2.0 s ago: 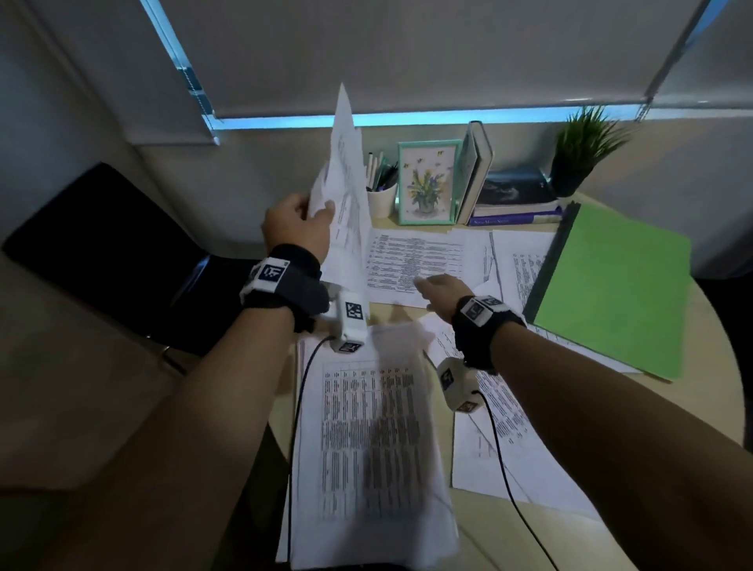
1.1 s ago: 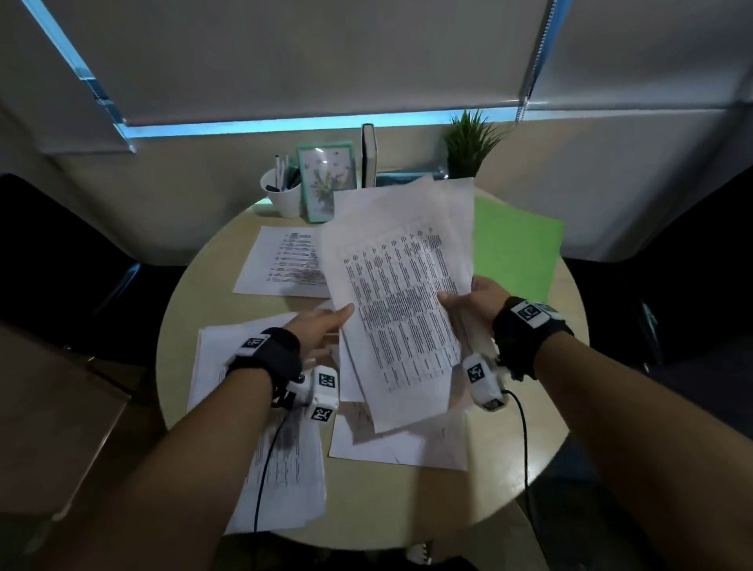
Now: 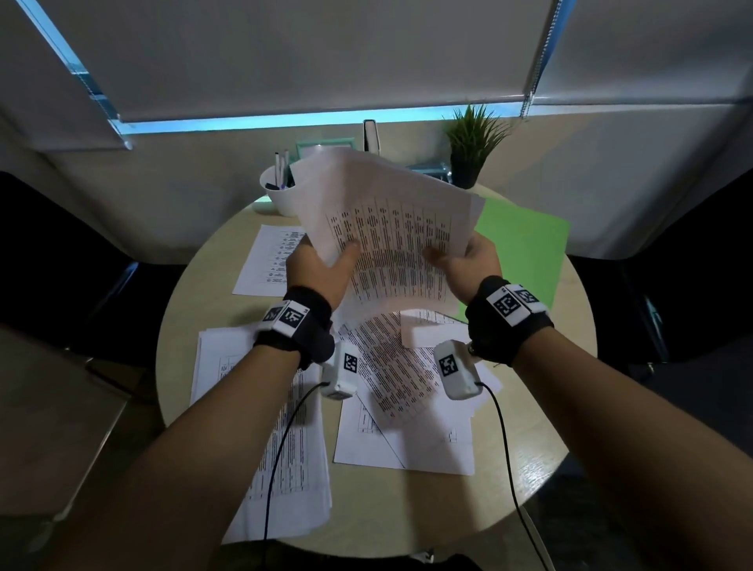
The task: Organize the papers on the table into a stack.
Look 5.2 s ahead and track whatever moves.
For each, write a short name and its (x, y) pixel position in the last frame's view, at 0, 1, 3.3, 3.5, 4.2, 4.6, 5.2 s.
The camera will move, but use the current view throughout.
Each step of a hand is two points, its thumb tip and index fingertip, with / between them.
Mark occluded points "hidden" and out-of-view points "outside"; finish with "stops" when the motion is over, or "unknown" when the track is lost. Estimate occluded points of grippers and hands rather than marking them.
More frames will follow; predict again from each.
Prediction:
small bunch of printed sheets: (388, 241) (294, 317) hidden hidden hidden hidden hidden
loose bundle of printed sheets: (417, 256) (417, 256) hidden (425, 304) (416, 308) (408, 319) (385, 321)
single printed sheet with table: (271, 259) (271, 259) (271, 259) (271, 259) (271, 259) (298, 258) (272, 271)
left hand: (355, 241)/(340, 239) (235, 267)/(221, 252) unknown
right hand: (426, 252)/(433, 233) (327, 275)/(341, 257) (502, 343)/(507, 335) (509, 330)/(514, 327) (421, 342)/(483, 323) (415, 360)/(444, 330) (420, 339)/(450, 344)

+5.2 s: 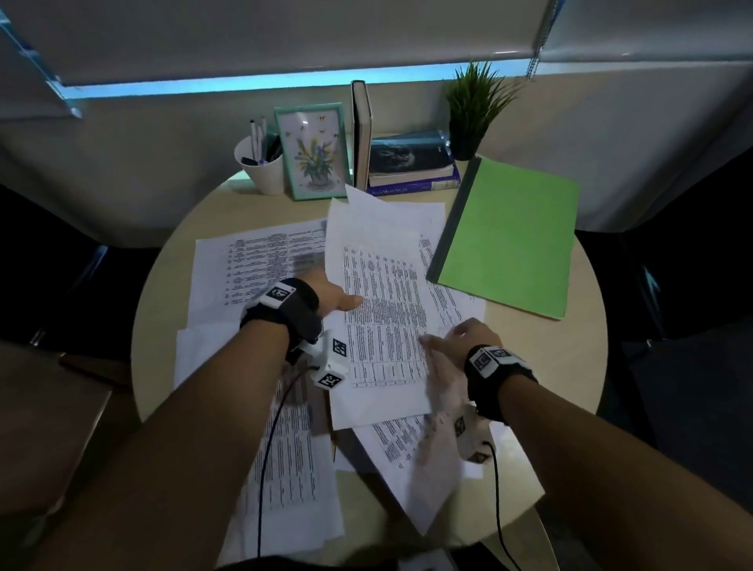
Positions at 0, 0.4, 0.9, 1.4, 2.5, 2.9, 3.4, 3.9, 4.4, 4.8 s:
loose bundle of printed sheets: (382, 312) (344, 360) (347, 352) (395, 356) (413, 359) (421, 288) (408, 336) (405, 336) (411, 331) (393, 336)
left hand: (369, 300)/(343, 288) (318, 352)/(297, 333) (317, 331)/(300, 315) (306, 303)/(292, 322) (318, 348)/(319, 352) (324, 303)/(333, 304) (370, 301)/(334, 285) (373, 311)/(357, 318) (379, 322)/(354, 313) (362, 318)/(343, 319)
right hand: (423, 334)/(454, 336) (412, 352)/(426, 345) (369, 343)/(402, 319) (425, 361)/(445, 362) (470, 359)/(473, 360) (475, 298)/(478, 298) (435, 333)/(473, 314) (425, 337)/(458, 329) (433, 341)/(474, 332) (414, 349)/(424, 342)

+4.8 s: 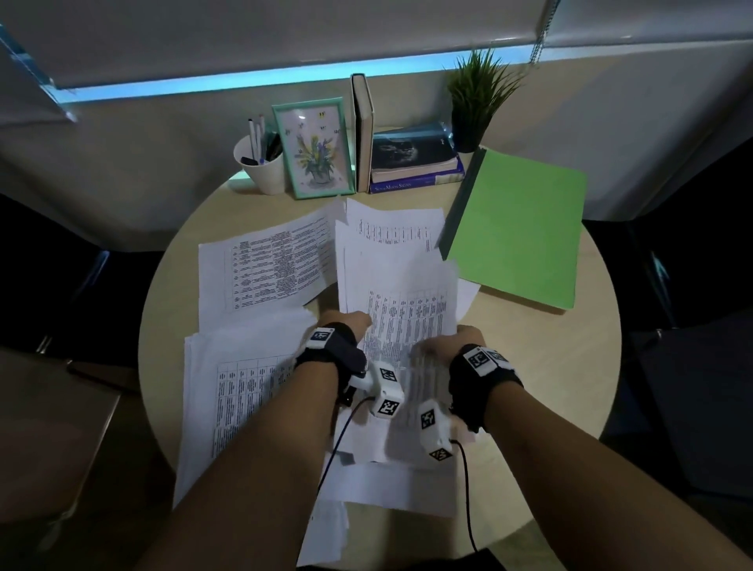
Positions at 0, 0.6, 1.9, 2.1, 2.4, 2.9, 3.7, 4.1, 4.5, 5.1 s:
loose bundle of printed sheets: (402, 336) (385, 349) (389, 189) (391, 253) (398, 234) (411, 229) (313, 304) (267, 417) (280, 438) hidden
left hand: (371, 319)/(351, 320) (368, 325)/(351, 318) (331, 219)/(303, 231) (358, 255)/(342, 254) (348, 233)/(339, 232) (351, 207)/(332, 192) (248, 268)/(226, 253) (205, 387)/(190, 367) (219, 416)/(199, 404) (206, 327)/(192, 312)
right hand: (424, 348)/(434, 341) (393, 354)/(403, 339) (442, 227)/(452, 208) (439, 253)/(451, 243) (449, 231)/(459, 224) (464, 222)/(468, 211) (357, 273)/(370, 246) (300, 385)/(312, 369) (313, 404)/(324, 404) (338, 297)/(348, 305)

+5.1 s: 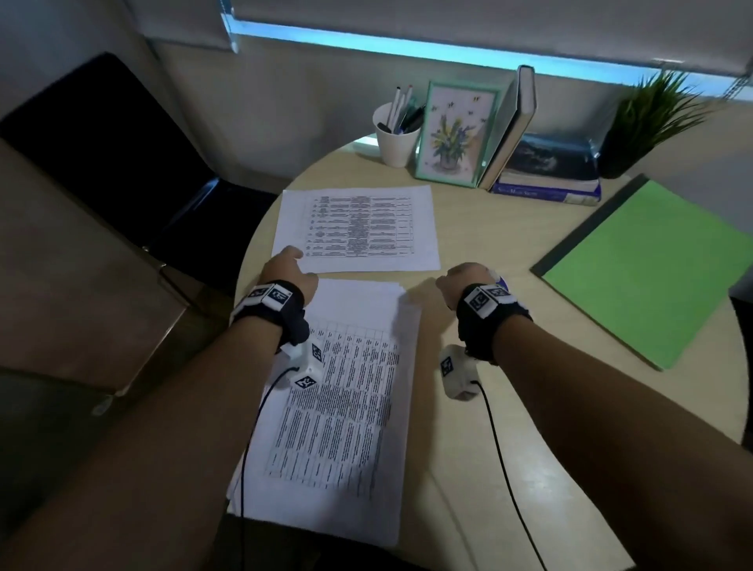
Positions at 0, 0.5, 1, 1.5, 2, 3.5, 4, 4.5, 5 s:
thick stack of printed papers: (337, 406) (337, 406) (337, 406) (337, 406) (337, 406) (355, 399) (387, 233) (413, 222) (410, 230)
single printed sheet with table: (358, 228) (357, 220) (375, 213) (381, 204) (369, 270) hidden hidden hidden hidden
left hand: (310, 274)/(300, 255) (313, 265)/(304, 251) (354, 274)/(323, 264) (339, 253)/(344, 251) (339, 237)/(315, 219) (319, 353)/(292, 334) (336, 229)/(328, 220) (368, 230)/(354, 218) (380, 217)/(359, 197)
right hand: (445, 286)/(450, 296) (414, 259)/(433, 265) (395, 241)/(396, 248) (365, 218)/(387, 230) (389, 275)/(389, 275) (383, 371)/(399, 365) (437, 243)/(447, 231) (445, 252)/(457, 244) (453, 232)/(472, 219)

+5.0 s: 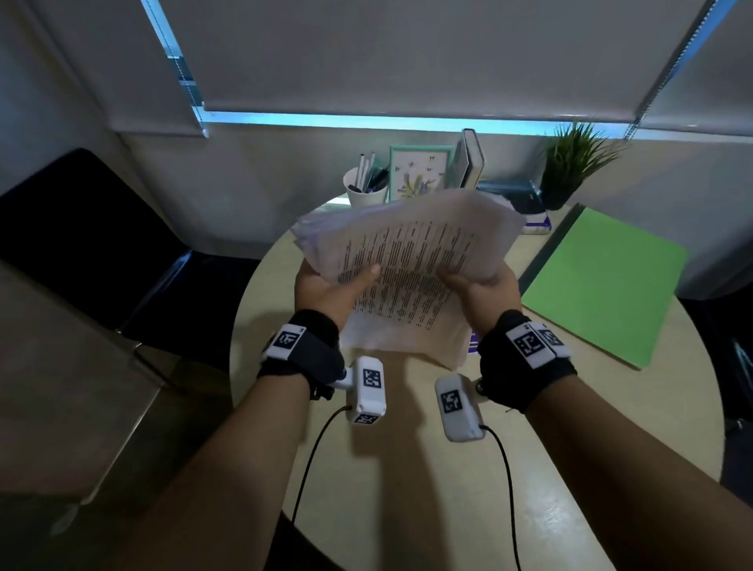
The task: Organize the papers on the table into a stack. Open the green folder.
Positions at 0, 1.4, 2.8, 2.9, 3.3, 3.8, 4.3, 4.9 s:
green folder: (606, 283) (606, 283) (606, 283) (606, 283) (606, 283) (606, 283) (594, 272) (573, 296)
thick stack of printed papers: (406, 273) (389, 351) (381, 432) (409, 433) stops
left hand: (374, 266)/(352, 251) (350, 311)/(332, 303) (354, 372)/(318, 342) (362, 360)/(329, 327) (474, 326)/(461, 297) (582, 353)/(596, 317) (622, 327)/(618, 328) (530, 287)/(515, 297)
right hand: (442, 270)/(455, 257) (427, 325)/(441, 317) (443, 372)/(458, 366) (460, 367)/(471, 366) (585, 371)/(605, 365) (635, 340)/(637, 345) (647, 326)/(633, 333) (590, 343)/(586, 348)

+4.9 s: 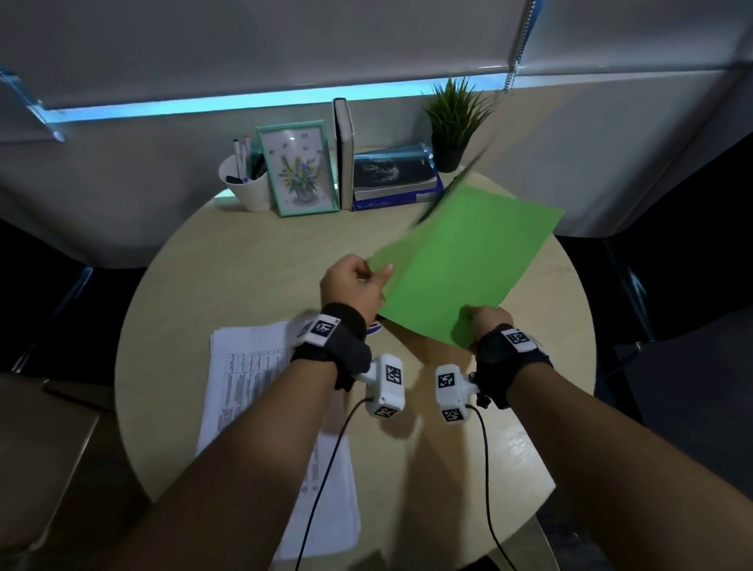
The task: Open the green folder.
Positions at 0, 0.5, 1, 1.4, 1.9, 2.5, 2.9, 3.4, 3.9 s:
green folder: (461, 261) (400, 256) (418, 260) (419, 255) (405, 194) (453, 62) (384, 170) (416, 265) (435, 295)
left hand: (392, 266)/(378, 280) (269, 282)/(254, 283) (280, 315)/(258, 314) (390, 326)/(374, 256) (420, 248)/(434, 209) (373, 103)/(370, 114) (330, 200)/(311, 221) (373, 301)/(343, 324) (392, 345)/(390, 375)
right hand: (469, 308)/(471, 312) (500, 316)/(510, 311) (535, 317)/(545, 312) (530, 274)/(531, 263) (560, 149)/(507, 171) (447, 258)/(437, 296) (469, 297)/(475, 315) (530, 340)/(568, 353) (552, 384)/(554, 376)

